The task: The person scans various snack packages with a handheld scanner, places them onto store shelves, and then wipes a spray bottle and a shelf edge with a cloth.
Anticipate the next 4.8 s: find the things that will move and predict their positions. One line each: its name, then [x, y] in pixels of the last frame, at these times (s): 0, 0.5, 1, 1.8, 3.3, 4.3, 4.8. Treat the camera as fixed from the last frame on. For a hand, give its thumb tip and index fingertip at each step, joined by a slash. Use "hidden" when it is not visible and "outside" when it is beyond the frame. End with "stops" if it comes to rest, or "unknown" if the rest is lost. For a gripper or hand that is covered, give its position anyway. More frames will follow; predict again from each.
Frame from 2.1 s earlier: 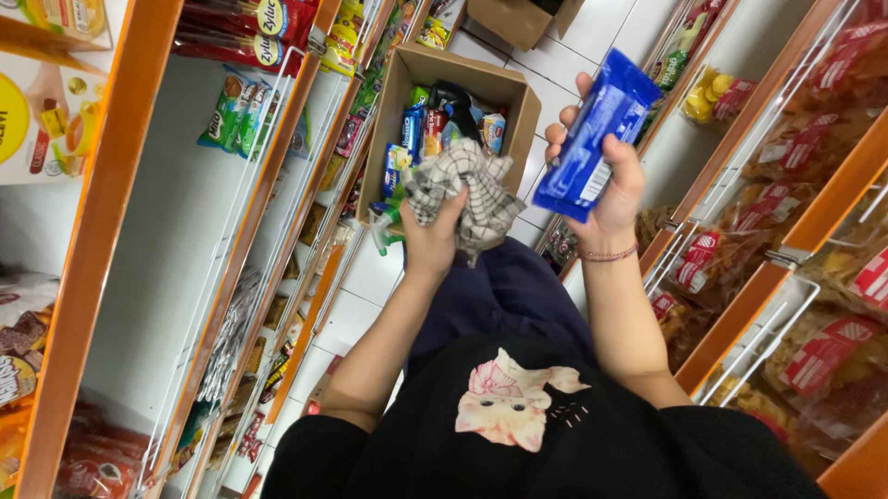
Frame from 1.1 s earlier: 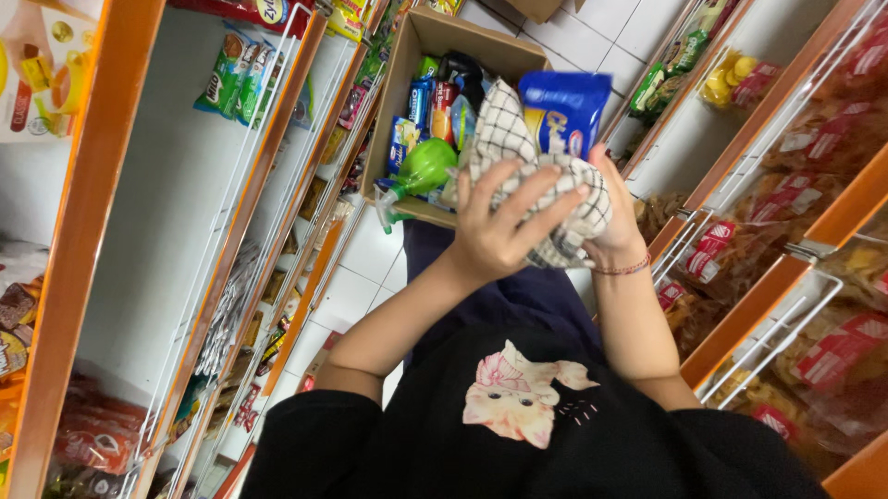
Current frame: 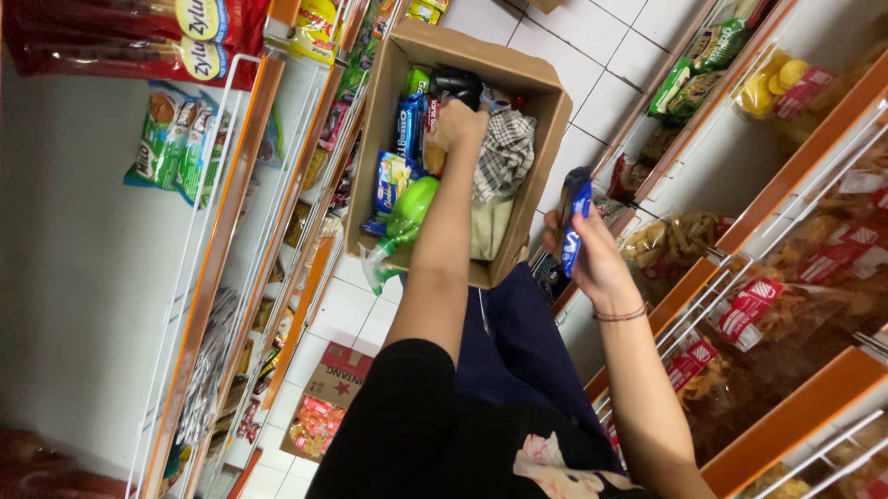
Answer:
blue Kraft Cheddar packet: [573, 222] [550, 218] [546, 182] [524, 198] [345, 309] hidden hidden
black handheld barcode scanner: [457, 89] [445, 88] [420, 147] [504, 357] hidden [397, 129] [397, 129]
left hand: [486, 104]/[455, 109] [482, 104]/[465, 107] [460, 181]/[455, 161] [518, 328]/[497, 305] [346, 346]/[313, 287] unknown
right hand: [577, 215]/[565, 206] [559, 240]/[554, 186] [561, 206]/[570, 169] [594, 195]/[559, 175] [405, 328]/[406, 257] unknown

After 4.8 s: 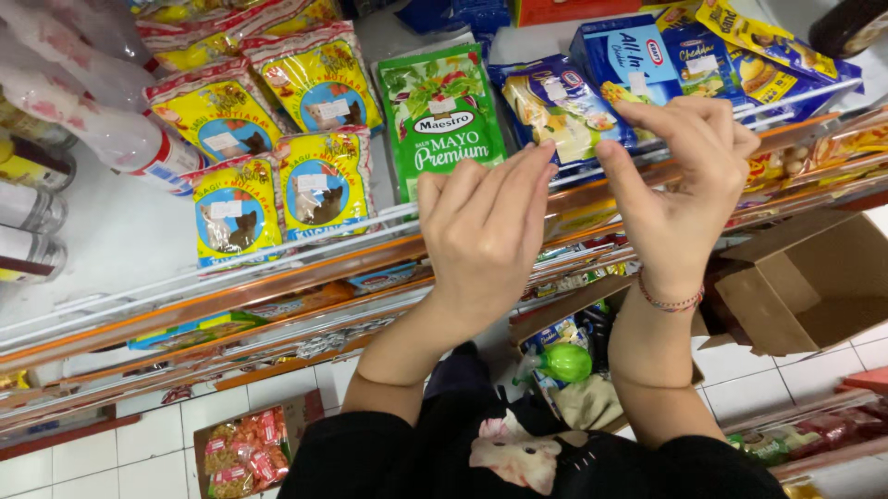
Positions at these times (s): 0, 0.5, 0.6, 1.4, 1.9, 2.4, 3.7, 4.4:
blue Kraft Cheddar packet: hidden hidden hidden hidden hidden hidden [669, 328] [712, 177]
left hand: [550, 170]/[545, 138] [564, 170]/[540, 139] [567, 174]/[542, 150] [623, 307]/[626, 295] [618, 338]/[615, 336] [550, 341]/[556, 339] [652, 361]/[673, 301] [667, 267]/[670, 236]
right hand: [599, 150]/[623, 121] [596, 141]/[595, 135] [597, 140]/[596, 142] [708, 236]/[707, 227] [711, 345]/[706, 345] [638, 380]/[635, 377] [650, 346]/[657, 324] [710, 248]/[748, 193]

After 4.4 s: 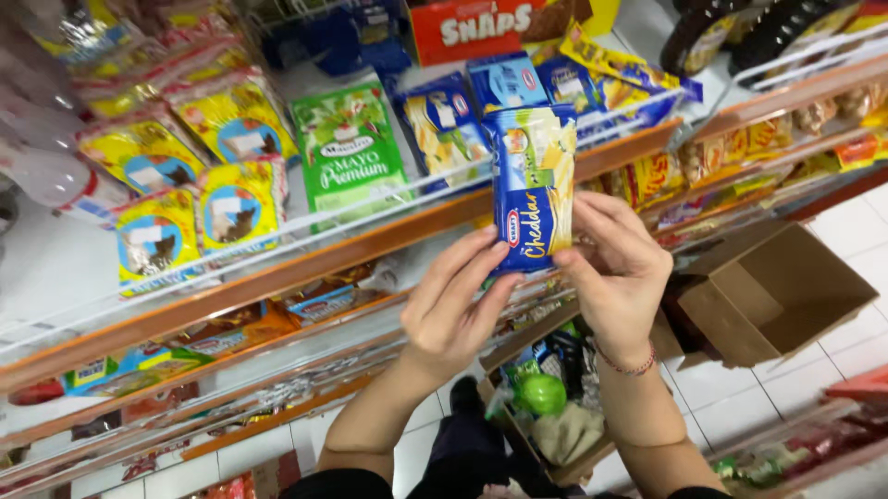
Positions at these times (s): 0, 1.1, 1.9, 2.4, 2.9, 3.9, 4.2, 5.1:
blue Kraft Cheddar packet: [534, 187] [459, 136] [459, 153] [459, 153] hidden hidden hidden hidden
green spray bottle: [538, 392] [538, 392] [538, 392] [538, 392] [538, 392] [568, 331] [575, 331] [571, 345]
left hand: [513, 270]/[497, 242] [478, 209]/[461, 172] [486, 235]/[476, 203] [588, 348]/[594, 334] [554, 373]/[552, 365] [552, 359]/[553, 311] [548, 334]/[557, 317] [554, 394]/[575, 409]
right hand: [554, 248]/[576, 197] [494, 181]/[505, 146] [512, 203]/[516, 174] [636, 297]/[638, 287] [624, 366]/[621, 359] [553, 389]/[551, 380] [524, 406]/[534, 398] [603, 396]/[592, 385]

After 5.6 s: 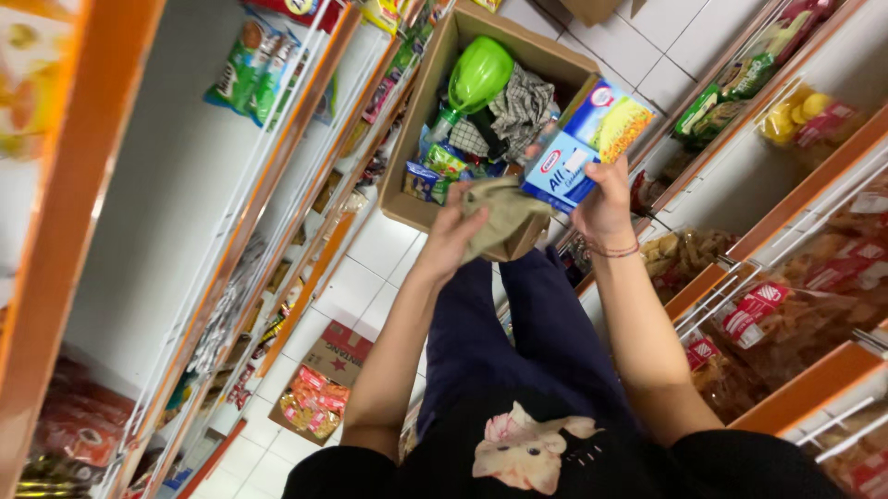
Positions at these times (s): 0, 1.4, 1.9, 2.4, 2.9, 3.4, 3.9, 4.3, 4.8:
beige cloth: [499, 218] [553, 190] [530, 257] [711, 146] [613, 192] [664, 253] [658, 240] [646, 295] [565, 308]
blue Kraft All in 1 cheese box: [588, 146] [622, 156] [690, 166] [714, 185] [747, 219] [678, 273] [648, 271] [643, 322] [663, 347]
left hand: [485, 207]/[488, 190] [585, 234]/[586, 188] [569, 298]/[557, 273] [671, 208]/[769, 152] [609, 233]/[631, 175] [657, 274]/[698, 242] [629, 302]/[634, 243] [632, 326]/[637, 298] [581, 304]/[575, 295]
right hand: [587, 168]/[566, 123] [680, 163]/[633, 56] [795, 174]/[732, 76] [688, 179]/[687, 136] [739, 221]/[771, 192] [663, 280]/[694, 257] [651, 300]/[675, 269] [622, 317]/[627, 289] [693, 360]/[696, 310]

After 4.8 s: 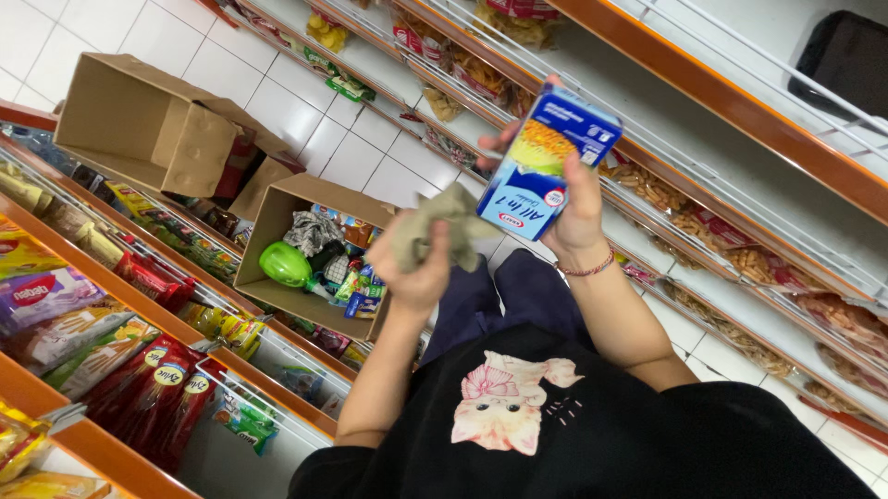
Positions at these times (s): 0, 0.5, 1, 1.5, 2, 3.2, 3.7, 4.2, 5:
white checkered cloth: [314, 233] [314, 233] [314, 233] [314, 233] [314, 233] outside [233, 85] [264, 209] [281, 205]
beige cloth: [438, 229] [459, 153] [353, 149] [402, 105] [343, 86] [364, 146] stops
blue Kraft All in 1 cheese box: [549, 164] [480, 102] [434, 74] outside outside outside [435, 116] [334, 76] outside
left hand: [446, 209]/[441, 201] [490, 187]/[481, 127] [335, 166]/[337, 130] [354, 83]/[364, 60] [351, 90]/[321, 66] [387, 8]/outside [381, 132]/[330, 77] [426, 179]/[347, 159] [453, 180]/[403, 125]
right hand: [576, 154]/[551, 81] [515, 129]/[430, 100] [453, 115]/[429, 12] outside outside outside [388, 20]/[337, 47] [337, 69]/[290, 30] outside/[325, 31]

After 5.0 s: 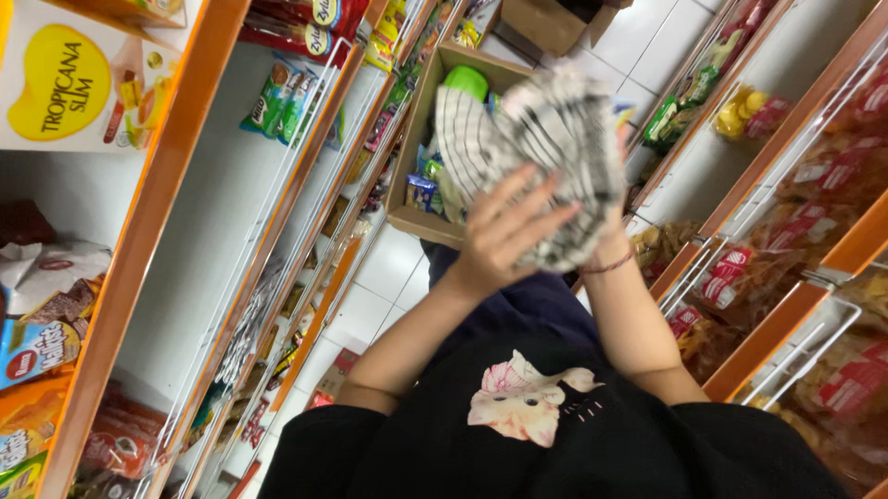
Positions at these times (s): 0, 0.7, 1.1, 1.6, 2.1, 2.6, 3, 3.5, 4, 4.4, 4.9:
white checkered cloth: [541, 159] [468, 128] [441, 147] stops
black handheld barcode scanner: [487, 77] [487, 77] [467, 111] [466, 118] [484, 111] [494, 117] [508, 130] [516, 165] [510, 156] [515, 171] [478, 135]
blue Kraft All in 1 cheese box: [620, 128] [556, 160] [571, 159] [570, 173] [563, 151] [591, 134] [575, 127] [583, 102] [576, 62] [574, 63] [593, 84]
left hand: [556, 245]/[572, 192] [475, 131]/[464, 110] [485, 123]/[470, 117] [483, 111]/[451, 125] [472, 135]/[481, 151] [508, 187]/[502, 172] [510, 193]/[505, 172] [504, 218]/[499, 165] [514, 205]/[495, 154] [527, 214]/[504, 168] [493, 176]/[478, 155]
right hand: [621, 133]/[563, 111] [588, 137]/[547, 137] [606, 137]/[567, 134] [603, 150]/[568, 148] [577, 140]/[560, 131] [621, 104]/[561, 109] [613, 106]/[563, 106] [613, 84]/[565, 88] [616, 59]/[554, 44] [614, 62]/[557, 43] [634, 84]/[586, 67]

